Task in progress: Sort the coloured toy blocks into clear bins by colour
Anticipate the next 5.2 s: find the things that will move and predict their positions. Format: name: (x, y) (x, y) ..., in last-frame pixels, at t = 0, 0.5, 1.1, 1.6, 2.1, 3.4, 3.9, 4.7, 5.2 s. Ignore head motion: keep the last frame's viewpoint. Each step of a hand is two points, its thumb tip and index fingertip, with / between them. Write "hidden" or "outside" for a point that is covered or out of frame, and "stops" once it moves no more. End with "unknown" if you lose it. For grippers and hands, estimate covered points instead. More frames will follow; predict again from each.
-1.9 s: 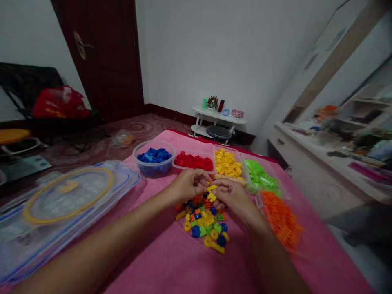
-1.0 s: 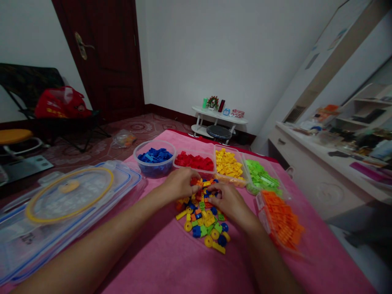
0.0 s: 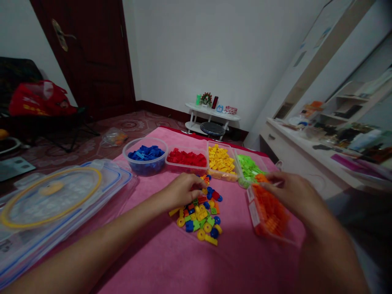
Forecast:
orange block: hidden hidden (210, 199) (228, 187) (260, 190) hidden hidden hidden hidden
left hand: (202, 194)/(206, 191) (203, 206)/(206, 199) (200, 209)/(201, 201) (198, 206)/(200, 203) (210, 199)/(211, 198) (191, 184)/(198, 183) (201, 182)/(205, 177) (189, 165)/(194, 160) (192, 197)/(199, 184)
right hand: (262, 182)/(263, 180) (219, 208)/(214, 204) (214, 201)/(204, 198) (228, 190)/(224, 190) (250, 196)/(245, 187) (228, 187)/(223, 181) (215, 194)/(210, 186) (205, 190)/(201, 180) (227, 229)/(222, 203)

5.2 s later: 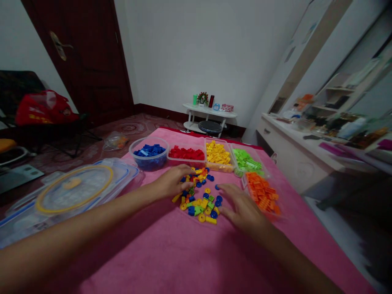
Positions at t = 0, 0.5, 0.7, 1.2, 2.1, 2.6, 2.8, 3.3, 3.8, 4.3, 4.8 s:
pile of mixed coloured toy blocks: (200, 198) (200, 198) (199, 187) (198, 185) (196, 179) stops
blue round toy piece: hidden hidden hidden hidden hidden (244, 154) (253, 147) (231, 149) hidden hidden hidden
small bunch of green blocks: hidden hidden hidden hidden hidden hidden hidden hidden (206, 189) (209, 194) (204, 180)
left hand: (192, 184)/(198, 174) (191, 225)/(192, 187) (199, 204)/(196, 176) (193, 176)/(197, 168) (196, 180)/(197, 166) (196, 178)/(199, 182) (196, 179)/(197, 184) (192, 174)/(195, 177) (185, 180)/(193, 179) (186, 185)/(194, 179) (186, 174)/(191, 176)
right hand: (223, 208)/(218, 188) (217, 231)/(221, 203) (201, 204)/(207, 183) (206, 179)/(204, 174) (199, 185)/(191, 173) (239, 157)/(238, 154) (248, 150)/(249, 148) (233, 157)/(231, 152) (208, 190)/(203, 188) (215, 196)/(208, 192) (207, 185)/(204, 181)

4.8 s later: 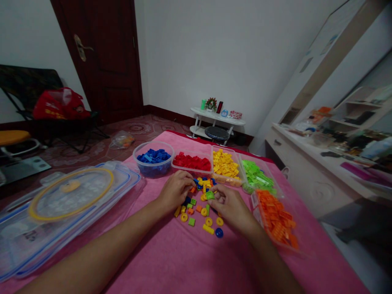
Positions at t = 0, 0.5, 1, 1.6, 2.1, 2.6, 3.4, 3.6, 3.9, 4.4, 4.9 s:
small bunch of green blocks: (209, 195) (207, 197) (207, 188) (256, 162) hidden hidden hidden hidden hidden hidden hidden
left hand: (190, 186)/(195, 189) (194, 200)/(194, 203) (204, 191)/(201, 190) (193, 186)/(196, 188) (198, 195)/(203, 183) (199, 200)/(195, 199) (196, 200)/(199, 197) (194, 198)/(196, 199) (195, 197)/(195, 198) (196, 201)/(202, 196) (197, 194)/(202, 192)
right hand: (213, 202)/(209, 196) (210, 205)/(207, 200) (205, 191)/(204, 190) (251, 164)/(254, 165) (214, 187)/(207, 181) (220, 195)/(213, 196) (205, 200)/(201, 195) (206, 201)/(202, 196) (223, 175)/(222, 169) (215, 191)/(212, 186) (208, 201)/(204, 198)

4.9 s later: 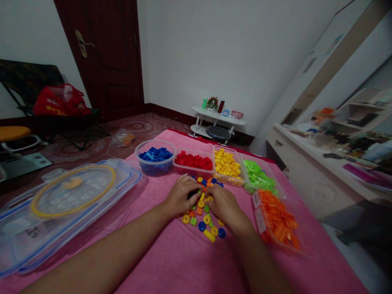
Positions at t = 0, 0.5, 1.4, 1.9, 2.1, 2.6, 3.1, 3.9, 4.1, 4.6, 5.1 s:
left hand: (199, 193)/(204, 191) (198, 189)/(200, 176) (188, 175)/(193, 175) (187, 175)/(193, 181) (186, 174)/(193, 181) (185, 173)/(192, 179) (197, 186)/(203, 189) (200, 191)/(198, 200) (197, 182)/(201, 183) (190, 170)/(194, 169) (182, 160)/(186, 155)
right hand: (210, 201)/(206, 198) (202, 199)/(194, 181) (220, 169)/(220, 165) (217, 190)/(213, 189) (199, 185)/(195, 183) (199, 186)/(194, 182) unknown

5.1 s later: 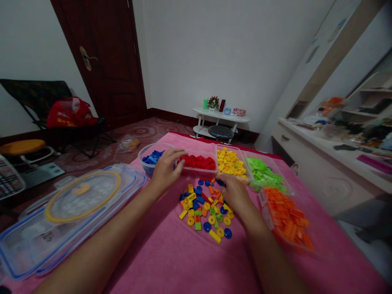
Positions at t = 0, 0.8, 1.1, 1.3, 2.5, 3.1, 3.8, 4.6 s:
blue round toy piece: hidden hidden hidden hidden hidden (198, 196) (198, 182) hidden
left hand: (183, 162)/(188, 157) (201, 182)/(207, 181) (202, 184)/(207, 186) (202, 186)/(207, 186) (193, 181)/(198, 177) (199, 196)/(203, 194) (198, 175)/(202, 177) (179, 160)/(182, 156)
right hand: (224, 187)/(216, 179) (220, 186)/(212, 182) (214, 186)/(211, 186) (214, 187)/(212, 187) (209, 194)/(203, 194) (211, 185)/(207, 181) (209, 180)/(205, 173) (214, 186)/(208, 185)

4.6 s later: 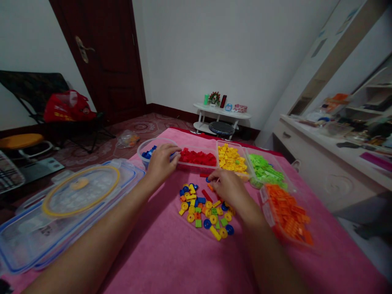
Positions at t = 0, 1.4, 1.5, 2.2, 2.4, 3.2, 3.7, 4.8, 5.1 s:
small bunch of red blocks: (206, 195) (211, 180) (208, 182) (193, 175) (183, 166) hidden hidden hidden hidden
orange block: hidden hidden hidden (215, 175) (214, 176) (215, 176) (215, 177) (275, 186) hidden
left hand: (180, 155)/(182, 151) (199, 186)/(207, 188) (198, 187)/(206, 190) (194, 164)/(200, 169) (185, 159)/(189, 161) (198, 177)/(198, 178) (198, 149)/(199, 149) (215, 173)/(221, 172) (211, 173)/(220, 173)
right hand: (215, 182)/(208, 180) (212, 182)/(208, 176) (209, 184)/(207, 182) (203, 170)/(203, 167) (186, 193)/(183, 188) (217, 188)/(212, 186) (216, 187)/(215, 187) (273, 187)/(268, 183) (283, 201)/(273, 191)

